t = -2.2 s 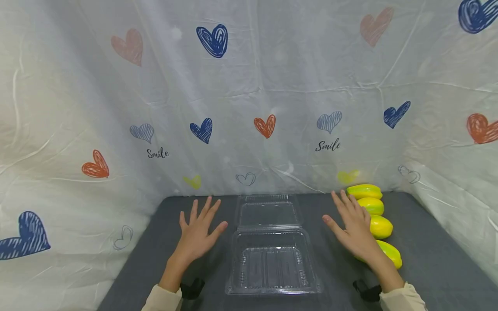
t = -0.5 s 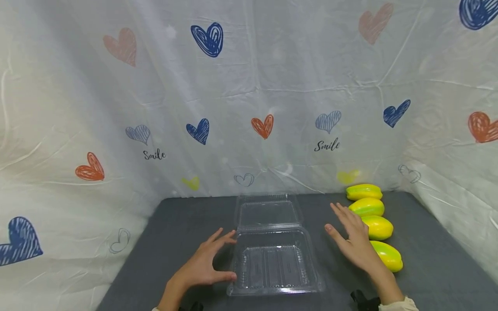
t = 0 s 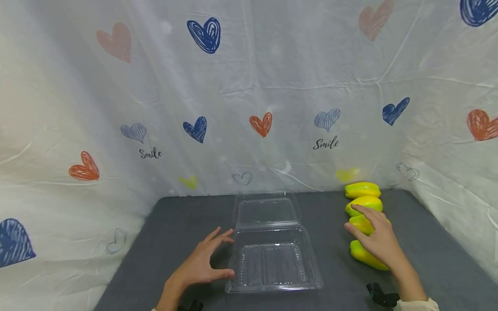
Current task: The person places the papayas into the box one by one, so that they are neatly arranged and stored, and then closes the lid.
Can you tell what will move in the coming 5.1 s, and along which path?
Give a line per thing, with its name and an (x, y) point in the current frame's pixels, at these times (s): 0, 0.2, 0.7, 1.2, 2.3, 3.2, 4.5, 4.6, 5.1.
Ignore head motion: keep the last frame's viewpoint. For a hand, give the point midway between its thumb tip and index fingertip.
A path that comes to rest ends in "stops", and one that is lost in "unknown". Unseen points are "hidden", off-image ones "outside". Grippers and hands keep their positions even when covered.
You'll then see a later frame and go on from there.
right hand: (347, 215) (351, 217) (363, 223) (370, 221) (369, 222) (368, 221) (364, 217) (364, 217) (360, 213)

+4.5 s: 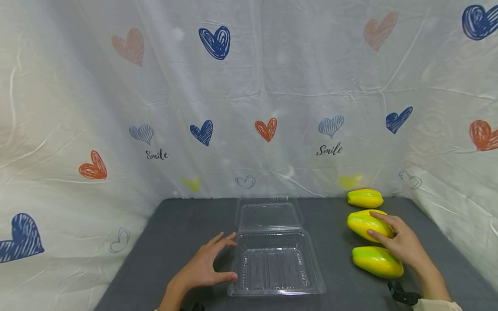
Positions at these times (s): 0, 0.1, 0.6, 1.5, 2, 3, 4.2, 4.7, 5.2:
yellow-green papaya: (370, 225) (369, 226) (364, 223) (344, 217) (329, 216) (311, 217) (294, 226) (286, 228) (277, 234)
right hand: (367, 223) (367, 222) (363, 219) (344, 213) (328, 213) (311, 214) (293, 223) (286, 226) (275, 230)

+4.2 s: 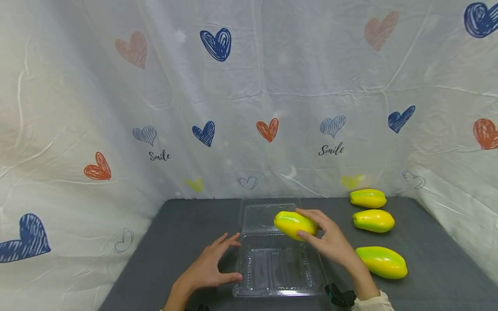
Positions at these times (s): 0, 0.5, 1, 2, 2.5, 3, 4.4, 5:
yellow-green papaya: (296, 225) (288, 228) (279, 233) (261, 242) (258, 242) (259, 244) stops
right hand: (295, 222) (287, 225) (277, 230) (259, 240) (255, 241) (257, 242) (257, 247) (256, 246)

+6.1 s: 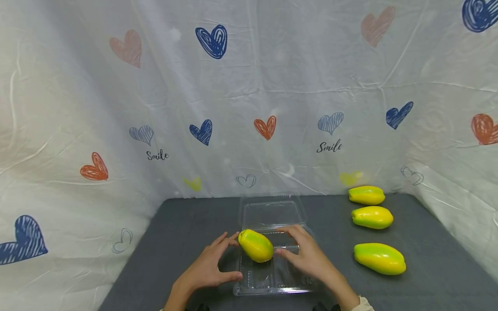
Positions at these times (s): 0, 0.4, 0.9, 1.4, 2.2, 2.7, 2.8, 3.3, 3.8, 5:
yellow-green papaya: (380, 258) (380, 258) (380, 258) (380, 258) (380, 258) (380, 258) (380, 258) (379, 257) (379, 256) (373, 251)
right hand: (275, 242) (290, 239) (309, 241) (326, 248) (352, 246) (366, 246) (369, 247) (372, 251) (372, 251) (365, 246)

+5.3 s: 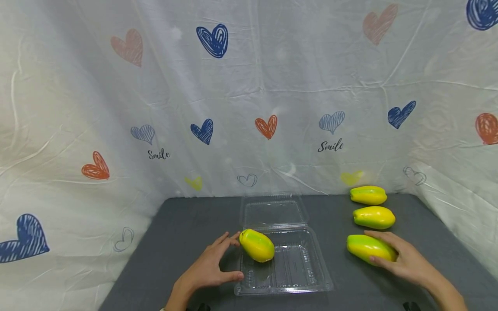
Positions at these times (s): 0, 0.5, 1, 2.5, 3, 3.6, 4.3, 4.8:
yellow-green papaya: (372, 250) (367, 248) (365, 247) (339, 235) (323, 234) (307, 234) (297, 236) (292, 241)
right hand: (364, 245) (360, 245) (357, 244) (332, 234) (318, 232) (302, 232) (293, 235) (288, 240)

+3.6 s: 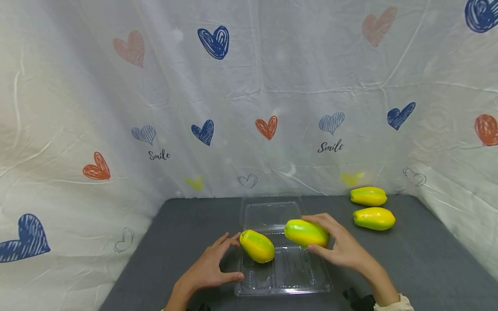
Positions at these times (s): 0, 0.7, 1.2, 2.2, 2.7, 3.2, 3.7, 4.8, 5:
yellow-green papaya: (307, 234) (297, 237) (292, 241) (290, 244) stops
right hand: (302, 233) (293, 235) (288, 241) (286, 244) (287, 246) (287, 247) (287, 246) (291, 240) (296, 236)

